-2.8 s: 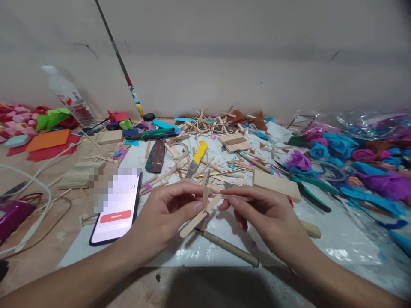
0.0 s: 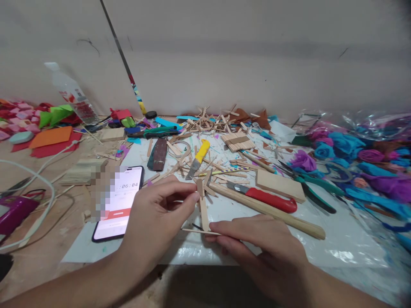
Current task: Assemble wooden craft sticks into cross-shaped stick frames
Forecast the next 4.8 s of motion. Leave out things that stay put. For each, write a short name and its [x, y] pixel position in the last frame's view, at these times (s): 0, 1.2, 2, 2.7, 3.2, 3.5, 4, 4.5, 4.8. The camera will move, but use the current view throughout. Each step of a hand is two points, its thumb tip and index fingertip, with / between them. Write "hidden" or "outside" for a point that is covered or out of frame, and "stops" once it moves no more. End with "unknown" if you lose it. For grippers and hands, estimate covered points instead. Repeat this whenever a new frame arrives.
wooden craft stick: [200, 187] [205, 194] [205, 196] [203, 197] [206, 202] [214, 212] [221, 216] [223, 210] [233, 249]
wooden craft stick: [205, 232] [209, 240] [210, 244] [210, 241] [207, 250] [219, 233] [213, 222] [229, 222] [217, 227]
wooden craft stick: [204, 213] [208, 220] [210, 225] [212, 221] [212, 228] [221, 243] [222, 244] [216, 240] [218, 231]
left hand: [197, 196]/[202, 197] [199, 202]/[207, 204] [201, 202]/[207, 202] [201, 206]/[207, 202] [203, 207]/[210, 205] [209, 218]/[218, 220] [214, 224]/[225, 223] [213, 213]/[227, 215] [218, 217]/[221, 209]
right hand: [218, 241]/[209, 233] [225, 243]/[210, 242] [229, 243]/[212, 229] [230, 241]/[218, 236] [228, 244]/[217, 245] [225, 232]/[216, 230] [229, 223]/[223, 225] [226, 240]/[218, 210] [225, 231]/[215, 236]

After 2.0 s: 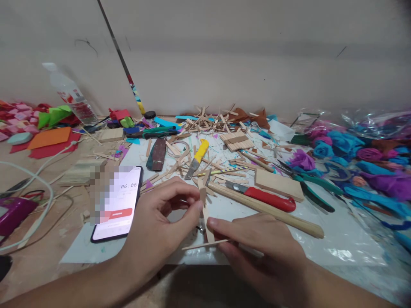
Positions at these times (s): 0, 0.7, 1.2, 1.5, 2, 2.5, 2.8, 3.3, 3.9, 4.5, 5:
wooden craft stick: [203, 196] [202, 197] [204, 202] [212, 212] [219, 215] [221, 209] [231, 248] [230, 285] [220, 283] [226, 272] [214, 208]
wooden craft stick: [208, 244] [208, 241] [205, 250] [218, 233] [212, 222] [227, 222] [215, 227] [218, 258] [208, 254] [215, 254] [220, 207]
wooden craft stick: [208, 224] [210, 221] [211, 229] [220, 244] [221, 244] [216, 240] [218, 231] [223, 252] [219, 248] [224, 235] hidden
left hand: [199, 201]/[205, 202] [199, 206]/[205, 202] [202, 207]/[208, 204] [207, 218]/[216, 220] [212, 224]/[223, 223] [211, 213]/[225, 215] [216, 216]/[219, 208] [224, 244]/[228, 241] [222, 242]/[214, 231] [221, 232]/[209, 226] [210, 232]/[195, 237]
right hand: [228, 243]/[210, 229] [228, 240]/[216, 236] [226, 243]/[215, 244] [223, 231]/[214, 230] [227, 223]/[221, 225] [224, 240]/[216, 209] [223, 230]/[214, 236] [228, 272]/[225, 274] [219, 242]/[226, 261] [227, 262]/[230, 283] [217, 215]/[223, 230]

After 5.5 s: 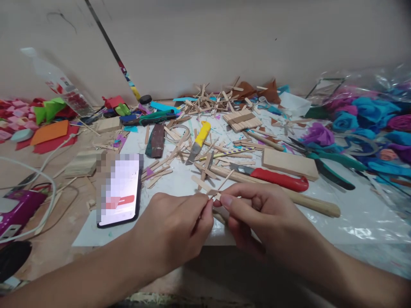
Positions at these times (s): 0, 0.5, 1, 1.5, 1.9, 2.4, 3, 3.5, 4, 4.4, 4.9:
wooden craft stick: [205, 186] [208, 187] [208, 183] [209, 195] [213, 196] [218, 199] [214, 202] [210, 199] [213, 199] [214, 197] [215, 201]
wooden craft stick: [222, 186] [221, 185] [218, 183] [212, 195] [211, 216] [217, 205] [218, 207] [217, 205] [211, 191] [212, 185] [222, 202]
left hand: [206, 207]/[201, 221] [208, 201]/[203, 218] [203, 201]/[200, 215] [217, 202]/[222, 186] [213, 203]/[217, 204] [212, 201]/[222, 199] [214, 203]/[220, 201] [212, 201]/[219, 202] [210, 192]/[215, 196] [210, 187]/[209, 206] [215, 196]/[211, 213]
right hand: [213, 200]/[215, 217] [218, 188]/[227, 213] [217, 192]/[226, 219] [216, 194]/[223, 218] [215, 200]/[222, 223] [218, 196]/[222, 214] [216, 203]/[221, 212] [215, 201]/[222, 211] [221, 188]/[219, 199] [222, 189]/[220, 195] [225, 197]/[219, 194]

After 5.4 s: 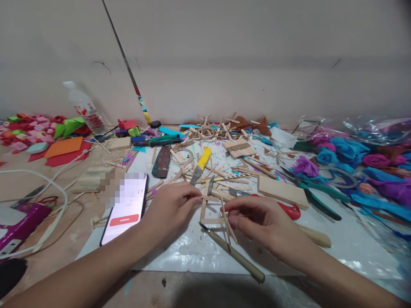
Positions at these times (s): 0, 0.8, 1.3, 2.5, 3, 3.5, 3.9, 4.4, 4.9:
wooden craft stick: [214, 221] [217, 217] [218, 218] [218, 218] [218, 218] [219, 218] [215, 215] [211, 213] [215, 208]
wooden craft stick: [226, 224] [229, 220] [231, 221] [231, 221] [232, 221] [232, 221] [228, 219] [223, 210] [222, 213]
wooden craft stick: [230, 229] [234, 228] [236, 232] [237, 233] [237, 233] [238, 232] [235, 229] [232, 231] [226, 229]
wooden craft stick: [204, 205] [210, 203] [210, 204] [210, 203] [210, 204] [207, 197] [200, 195] stops
left hand: [199, 197]/[204, 202] [200, 206]/[209, 209] [200, 205]/[209, 210] [198, 203]/[208, 208] [199, 204]/[209, 208] [197, 200]/[204, 201] [191, 193]/[200, 189] [224, 227]/[224, 222] [217, 222]/[226, 225]
right hand: [227, 215]/[221, 215] [230, 212]/[224, 210] [231, 213]/[225, 211] [232, 212]/[226, 210] [233, 213]/[227, 210] [232, 212]/[226, 209] [229, 211]/[227, 211] [224, 217]/[224, 215] [219, 223]/[222, 226]

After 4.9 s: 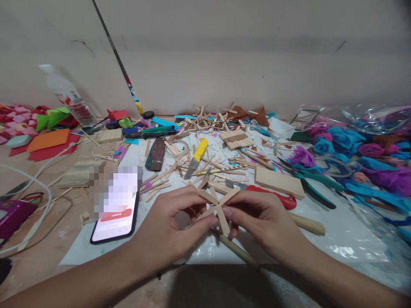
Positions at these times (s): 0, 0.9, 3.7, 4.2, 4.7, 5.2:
wooden craft stick: [211, 200] [207, 192] [198, 191] [201, 194] [209, 200] [209, 190]
wooden craft stick: [218, 205] [215, 198] [227, 191] [228, 190] [230, 194] [243, 187]
wooden craft stick: [223, 221] [220, 231] stops
left hand: [213, 215]/[223, 217] [204, 210]/[208, 217] unknown
right hand: [215, 217]/[218, 219] [216, 205]/[216, 213] [230, 189]/[231, 198] [230, 187]/[231, 197] [231, 188]/[233, 199] [246, 188]/[243, 198]

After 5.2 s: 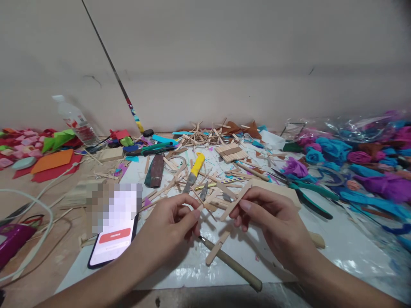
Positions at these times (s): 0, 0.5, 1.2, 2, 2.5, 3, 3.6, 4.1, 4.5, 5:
wooden craft stick: [204, 205] [203, 205] [205, 214] [200, 212] [200, 217] [201, 217] [200, 223] [192, 206] [191, 201] [191, 205]
wooden craft stick: [236, 201] [238, 202] [239, 207] [235, 207] [215, 224] [214, 221] [213, 226] [202, 210] [199, 205] [202, 206]
wooden craft stick: [218, 246] [218, 246] [218, 246] [218, 246] [218, 246] [218, 246] [218, 246] [215, 249] [212, 223] [217, 207]
wooden craft stick: hidden [207, 211] [209, 219] [202, 211] hidden hidden hidden hidden hidden hidden
left hand: [205, 211]/[202, 219] [204, 209]/[208, 218] [203, 216]/[213, 222] [189, 207]/[190, 199] [208, 218]/[211, 228] [215, 228]/[215, 228] [217, 233]/[218, 233] [203, 208]/[203, 218] [197, 204]/[202, 206] [197, 208]/[202, 205]
right hand: [238, 202]/[237, 212] [239, 203]/[237, 213] [242, 207]/[239, 214] [236, 209]/[233, 218] [219, 225]/[213, 230] [217, 224]/[213, 231] [213, 230]/[215, 238] [228, 238]/[215, 241] [221, 235]/[228, 243] [224, 216]/[227, 224]

